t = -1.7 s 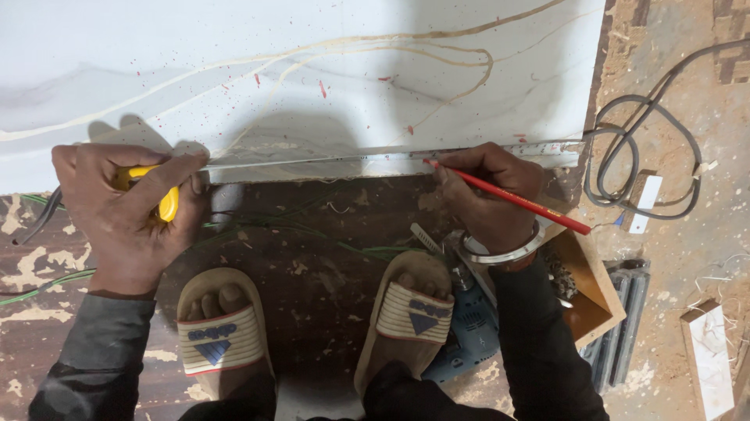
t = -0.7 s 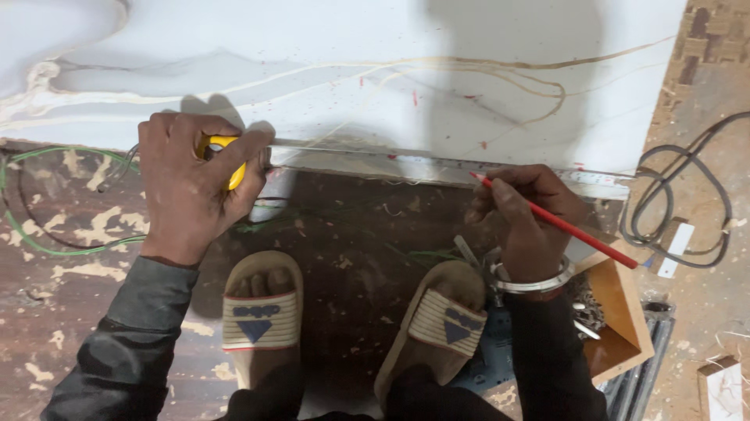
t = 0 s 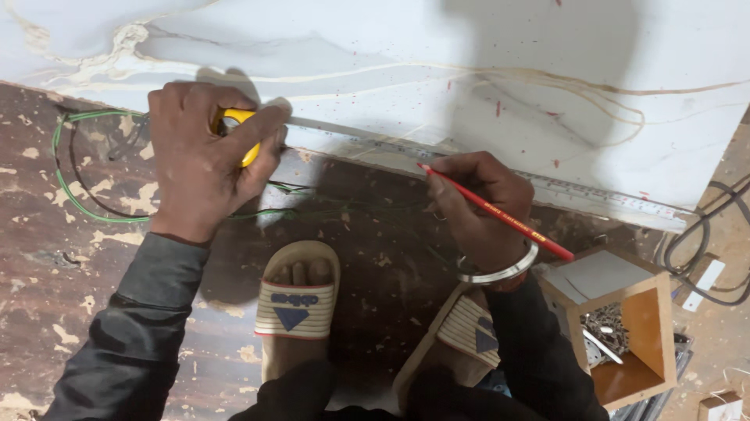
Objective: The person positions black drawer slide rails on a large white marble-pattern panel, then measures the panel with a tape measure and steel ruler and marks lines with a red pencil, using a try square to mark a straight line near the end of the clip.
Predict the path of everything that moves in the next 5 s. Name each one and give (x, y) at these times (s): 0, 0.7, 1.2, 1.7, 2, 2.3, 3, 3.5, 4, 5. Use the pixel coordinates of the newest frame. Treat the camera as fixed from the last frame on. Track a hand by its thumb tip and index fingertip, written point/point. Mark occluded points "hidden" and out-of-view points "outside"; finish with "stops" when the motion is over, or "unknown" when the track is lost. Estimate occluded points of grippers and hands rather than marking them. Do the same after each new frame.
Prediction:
yellow tape measure: (239, 134) (240, 139) (238, 141) (237, 142) (237, 143) (238, 143) (215, 129) (191, 120) (191, 128) (193, 131)
red pencil: (497, 212) (501, 211) (503, 213) (501, 214) (503, 214) (499, 216) (462, 272) (435, 207) (414, 192) (420, 194)
left hand: (274, 134)/(279, 116) (279, 145)/(287, 122) (278, 143)/(287, 122) (277, 144)/(285, 126) (278, 141)/(287, 125) (277, 145)/(285, 127) (253, 128)/(258, 108) (228, 127)/(229, 100) (228, 134)/(234, 108) (235, 134)/(236, 112)
right hand: (439, 177)/(442, 169) (443, 172)/(447, 171) (443, 174)/(444, 172) (444, 172)/(447, 172) (445, 175)/(444, 173) (445, 177)/(445, 176) (395, 233)/(393, 224) (377, 169)/(379, 159) (357, 155)/(359, 147) (363, 157)/(367, 150)

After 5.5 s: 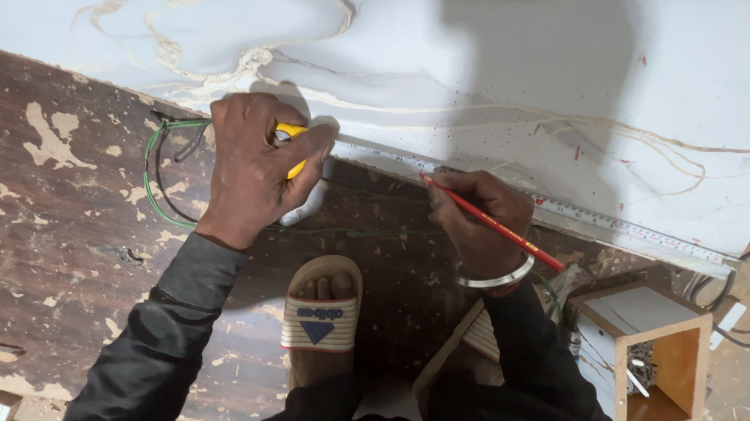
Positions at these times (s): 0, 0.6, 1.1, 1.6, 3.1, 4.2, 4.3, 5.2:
yellow tape measure: (288, 147) (285, 147) (279, 147) (280, 148) (280, 152) (280, 147) (279, 144) (313, 149)
red pencil: (492, 222) (536, 284) (543, 246) (540, 242) (535, 243) (502, 354) (533, 391) (573, 307)
left hand: (323, 152)/(332, 133) (320, 151)/(329, 134) (317, 149)/(321, 137) (318, 150)/(324, 137) (320, 151)/(324, 140) (311, 149)/(319, 137) (309, 147)/(318, 135) (336, 154)/(353, 130)
right hand: (435, 183)/(438, 175) (482, 248)/(482, 241) (494, 212)/(493, 203) (487, 201)/(489, 197) (481, 205)/(480, 201) (450, 347)/(450, 337) (469, 363)/(469, 350) (538, 253)/(526, 239)

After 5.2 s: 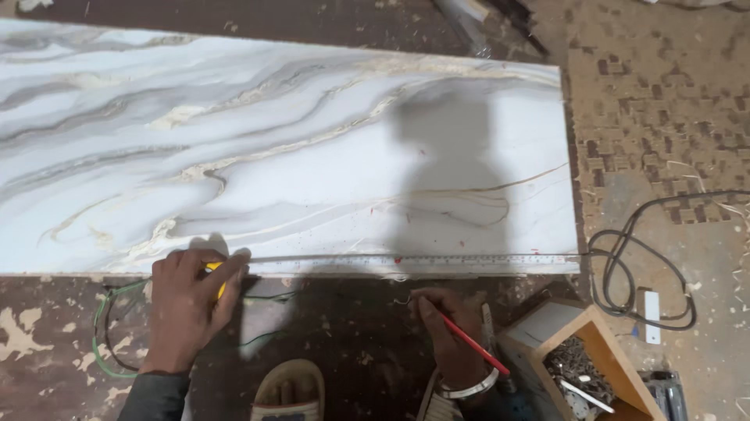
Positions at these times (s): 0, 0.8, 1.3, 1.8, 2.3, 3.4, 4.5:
yellow tape measure: (216, 277) (293, 273) (313, 272) (346, 267) (348, 265) (141, 387) (347, 326)
red pencil: (469, 339) (421, 353) (523, 362) (537, 374) (548, 371) (583, 415) (385, 311)
left hand: (237, 276)/(244, 255) (314, 270)/(317, 256) (333, 269)/(336, 255) (361, 264)/(364, 254) (363, 263)/(365, 253) (183, 364)/(145, 336) (264, 320)/(249, 298)
right hand: (424, 302)/(415, 295) (395, 306)/(397, 287) (504, 311)/(503, 296) (521, 323)/(518, 307) (528, 317)/(526, 299) (572, 352)/(567, 335) (351, 312)/(339, 291)

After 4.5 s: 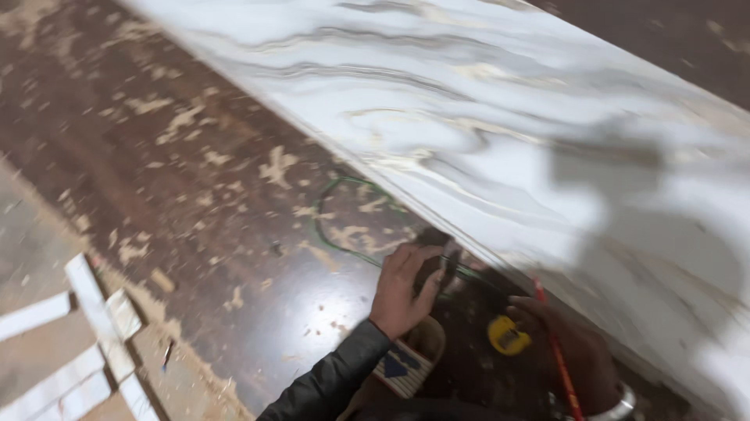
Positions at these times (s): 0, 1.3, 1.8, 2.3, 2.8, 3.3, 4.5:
yellow tape measure: (509, 334) (574, 414) (514, 280) (466, 252) (460, 247) (454, 247) (449, 248)
red pencil: (558, 351) outside outside outside outside stops
left hand: (438, 277)/(438, 252) outside/(605, 407) (523, 296)/(547, 280) (478, 269)/(491, 253) (473, 261)/(482, 249) (469, 261)/(476, 251) (465, 262)/(474, 250)
right hand: (520, 326)/(521, 300) outside/(581, 409) outside outside (646, 379)/(648, 376) stops

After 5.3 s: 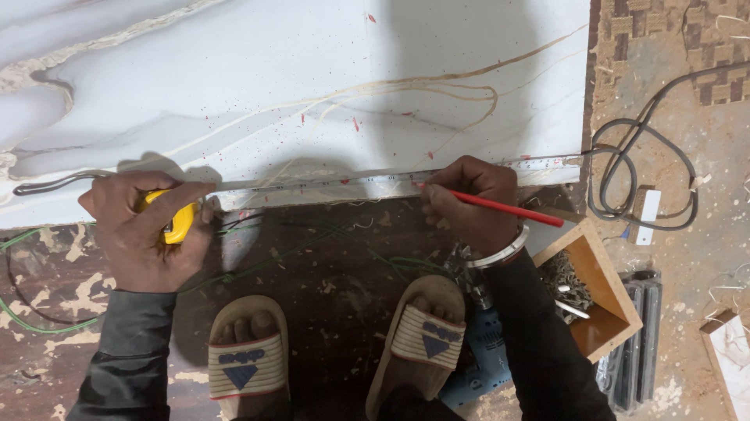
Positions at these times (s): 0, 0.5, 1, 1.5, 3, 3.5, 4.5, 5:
yellow tape measure: (171, 215) (172, 212) (181, 216) (242, 254) (194, 277) (194, 277) (194, 277) (208, 278)
red pencil: (490, 203) (488, 203) (476, 275) (411, 335) (472, 330) (328, 288) (458, 262) (454, 275)
left hand: (208, 213)/(203, 194) (209, 210)/(205, 192) (223, 212)/(217, 188) (289, 258)/(250, 230) (288, 259)/(288, 244) (271, 274)/(263, 254) (278, 275)/(276, 256) (234, 276)/(211, 246)
right hand: (434, 187)/(433, 186) (433, 186)/(432, 185) (418, 263)/(419, 266) (366, 327)/(364, 323) (441, 292)/(448, 276) (296, 288)/(276, 249) (435, 228)/(450, 204) (426, 244)/(442, 221)

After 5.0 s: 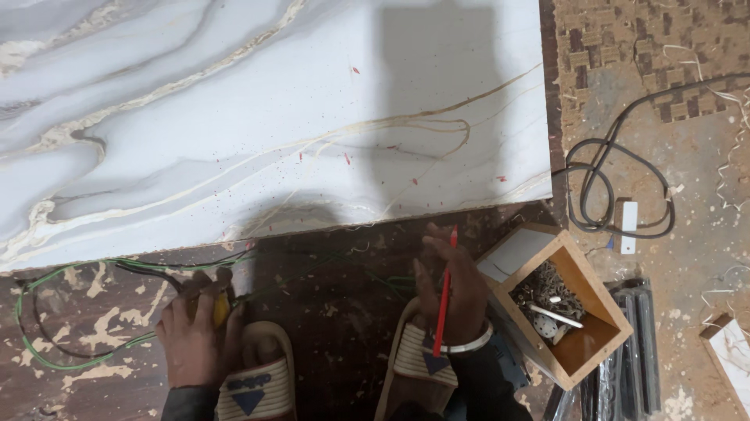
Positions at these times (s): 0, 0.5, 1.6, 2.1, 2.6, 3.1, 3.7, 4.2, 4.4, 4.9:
red pencil: (445, 291) (412, 322) (395, 325) (400, 313) (392, 300) (387, 310) (391, 316) (450, 288) (435, 292) (396, 333)
left hand: (240, 306)/(219, 277) (288, 297)/(278, 274) (296, 268)/(248, 219) (332, 327)/(325, 321) (310, 317)/(302, 305) (296, 285)/(282, 253) (309, 307)/(302, 293) (332, 314)/(331, 303) (334, 314)/(333, 303) (331, 303)/(329, 302)
right hand: (418, 263)/(431, 240) (384, 297)/(387, 274) (364, 307)/(362, 285) (373, 302)/(372, 279) (374, 312)/(366, 292) (366, 317)/(363, 297) (367, 318)/(364, 300) (423, 256)/(433, 233) (407, 266)/(416, 241) (368, 305)/(362, 291)

